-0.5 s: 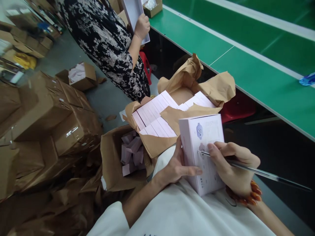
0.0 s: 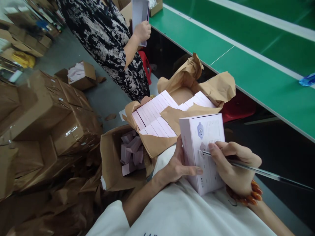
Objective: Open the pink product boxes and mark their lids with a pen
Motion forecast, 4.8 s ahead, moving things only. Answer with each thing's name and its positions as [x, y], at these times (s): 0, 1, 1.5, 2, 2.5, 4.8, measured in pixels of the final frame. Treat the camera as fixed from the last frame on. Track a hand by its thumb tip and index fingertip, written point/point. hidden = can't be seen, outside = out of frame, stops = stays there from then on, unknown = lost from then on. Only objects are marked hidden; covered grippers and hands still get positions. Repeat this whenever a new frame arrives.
pen with black end: [258, 172] [246, 162] [243, 159] [239, 162] [221, 164] [272, 196]
printed pink box lid: [205, 155] [196, 144] [200, 150] [205, 148] [202, 139] [223, 177]
pink box base: [187, 151] [178, 150] [182, 155] [185, 150] [183, 137] hidden
left hand: [207, 175]/[192, 132] [195, 160]/[181, 127] [191, 168]/[185, 133] [194, 168]/[187, 132] [198, 166]/[171, 129] unknown

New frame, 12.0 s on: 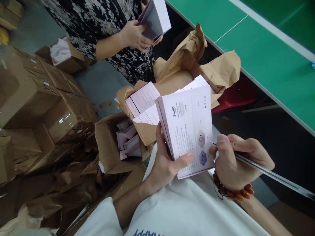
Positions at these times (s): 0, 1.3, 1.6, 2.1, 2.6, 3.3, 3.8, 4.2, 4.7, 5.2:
pen with black end: [261, 169] [260, 178] [274, 175] [274, 147] [297, 170] [189, 154] [193, 146] [195, 144] [195, 142] [205, 138]
printed pink box lid: [188, 131] [188, 141] [186, 139] [211, 139] [212, 138] [147, 126] [125, 126] [120, 126] hidden hidden
pink box base: [163, 128] [162, 132] [163, 131] [156, 119] [150, 108] [161, 126] [134, 128] [120, 129] hidden hidden
right hand: [217, 137]/[227, 161] [216, 138]/[225, 162] [262, 145]/[233, 142] [216, 131]/[214, 106] [225, 163]/[294, 128] [176, 144]/[171, 143] [178, 137]/[181, 139] [181, 136]/[183, 140] [183, 131]/[183, 139] [197, 124]/[193, 132]

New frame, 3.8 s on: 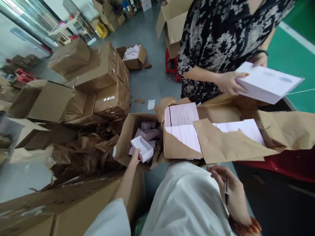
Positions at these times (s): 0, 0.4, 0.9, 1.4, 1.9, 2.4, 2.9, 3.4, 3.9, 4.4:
pen with black end: [227, 190] [227, 188] [228, 187] [245, 190] [258, 191] [304, 204] [290, 218] [270, 204] [252, 198] [251, 203]
printed pink box lid: [172, 132] [154, 126] hidden hidden hidden hidden hidden hidden hidden hidden
pink box base: [169, 135] [153, 129] hidden hidden hidden hidden hidden hidden hidden hidden
printed pink box lid: hidden hidden hidden hidden hidden [298, 140] [243, 176] [238, 180] [234, 177] [231, 176]
pink box base: hidden hidden hidden hidden hidden [292, 157] [230, 172] [225, 176] [220, 172] [217, 170]
right hand: [211, 170]/[210, 173] [213, 169]/[210, 175] [219, 166]/[210, 173] [240, 169]/[227, 174] [256, 168]/[238, 169] [264, 181]/[284, 143] [277, 180]/[262, 176] [271, 180]/[254, 179] [246, 177]/[245, 174] [229, 186]/[238, 170]

